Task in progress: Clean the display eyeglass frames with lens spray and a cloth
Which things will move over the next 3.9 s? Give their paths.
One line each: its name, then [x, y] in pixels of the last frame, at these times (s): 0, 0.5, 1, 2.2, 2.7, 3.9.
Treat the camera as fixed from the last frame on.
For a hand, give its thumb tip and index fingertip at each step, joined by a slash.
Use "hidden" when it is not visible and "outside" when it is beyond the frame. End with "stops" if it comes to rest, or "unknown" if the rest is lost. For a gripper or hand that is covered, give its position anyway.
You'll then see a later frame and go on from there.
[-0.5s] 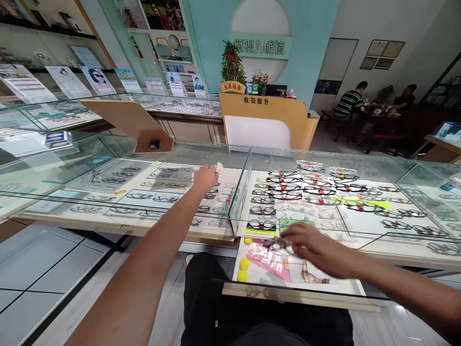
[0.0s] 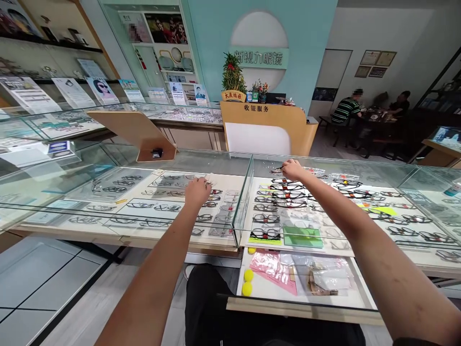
left hand: [207, 185]/[206, 183] [207, 185]/[206, 182] [208, 185]/[206, 182] [208, 185]/[205, 181] [208, 185]/[205, 182] [269, 234]/[268, 230]
right hand: [280, 175]/[281, 172] [281, 173]/[282, 168] [282, 170]/[283, 167] [285, 173]/[285, 173] [285, 172]/[285, 172] [422, 212]/[419, 205]

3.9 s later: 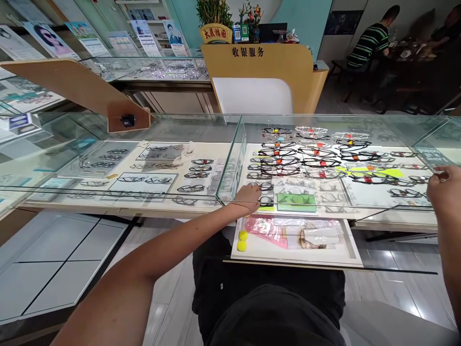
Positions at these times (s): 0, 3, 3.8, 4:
bunch of black eyeglasses with red tags: [262, 195] [238, 163] stops
left hand: [259, 203]/[259, 199] [230, 165]/[235, 162] [228, 166]/[230, 167] [228, 169]/[229, 170]
right hand: [432, 176]/[432, 168] [434, 179]/[429, 180] [435, 176]/[436, 175] [434, 176]/[434, 174]

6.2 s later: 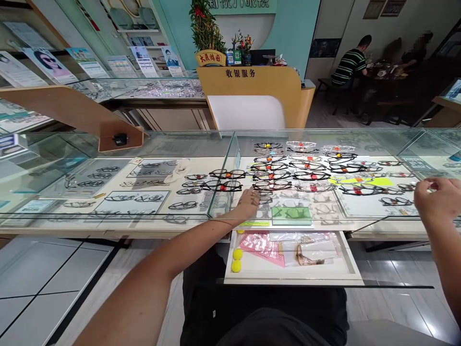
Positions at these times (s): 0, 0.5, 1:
bunch of dark thin-rimmed eyeglasses: hidden [278, 258] [231, 159]

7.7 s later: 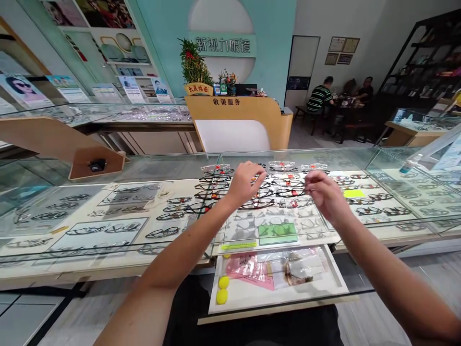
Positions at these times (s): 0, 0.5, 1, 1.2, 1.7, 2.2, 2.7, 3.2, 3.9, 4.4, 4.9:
black eyeglasses with long thin temples: [334, 204] [334, 204] [334, 204] [334, 204] [334, 204] [334, 204] [334, 204] [334, 204] [327, 200] [333, 199] [249, 157]
left hand: [264, 174]/[262, 179] [274, 195]/[270, 192] [269, 193]/[266, 191] [268, 194]/[267, 191] [269, 189]/[269, 190] [269, 180]/[273, 175] [270, 174]/[273, 170] [257, 187]/[258, 189] [332, 202]/[329, 202] [338, 203]/[337, 202] [252, 156]/[248, 159]
right hand: [308, 187]/[309, 180] [276, 193]/[278, 188] [271, 191]/[274, 189] [271, 192]/[274, 188] [272, 187]/[277, 186] [270, 174]/[279, 175] [277, 177]/[277, 176] [265, 196]/[266, 194] [352, 213]/[357, 215] [373, 224]/[384, 230] [271, 169]/[275, 172]

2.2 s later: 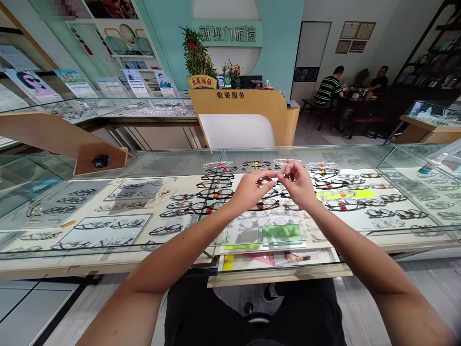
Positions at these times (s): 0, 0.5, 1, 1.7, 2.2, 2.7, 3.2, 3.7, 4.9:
black eyeglasses with long thin temples: [345, 207] [345, 207] [345, 207] [337, 202] [343, 201] [254, 154] [256, 160] [256, 161] [263, 157]
left hand: [275, 181]/[280, 176] [276, 174]/[280, 170] [263, 190]/[263, 192] [344, 207]/[340, 206] [351, 207]/[349, 207] [257, 155]/[253, 157] [253, 161]/[252, 162] [254, 163]/[252, 161] [262, 171]/[259, 164]
right hand: [277, 174]/[287, 176] [284, 179]/[284, 178] [272, 201]/[272, 199] [369, 221]/[375, 224] [397, 238]/[412, 248] [278, 170]/[282, 173] [261, 159]/[270, 164] [253, 165]/[256, 167] [265, 159]/[282, 147]

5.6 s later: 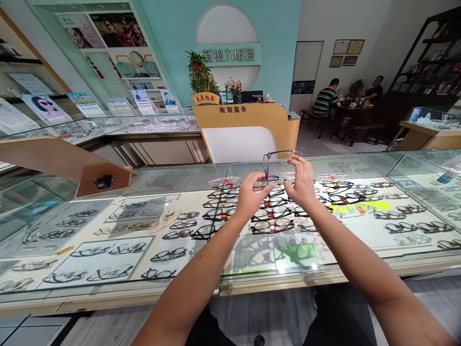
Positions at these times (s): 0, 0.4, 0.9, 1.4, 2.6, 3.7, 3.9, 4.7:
black eyeglasses with long thin temples: [269, 170] [269, 170] [274, 173] [278, 170] [338, 176] outside outside [286, 168]
small lens spray bottle: [447, 177] [447, 177] [447, 177] [447, 177] [447, 177] [438, 160] [437, 141] [248, 173]
left hand: [274, 185]/[269, 178] [275, 185]/[269, 176] [281, 192]/[266, 181] [271, 188]/[266, 182] [278, 193]/[276, 195] [459, 164]/[448, 161] [446, 149]/[445, 144] [245, 160]/[253, 178]
right hand: [289, 181]/[287, 164] [282, 182]/[275, 175] [271, 182]/[269, 183] [275, 178]/[273, 180] [330, 185]/[323, 180] outside outside [283, 173]/[279, 175]

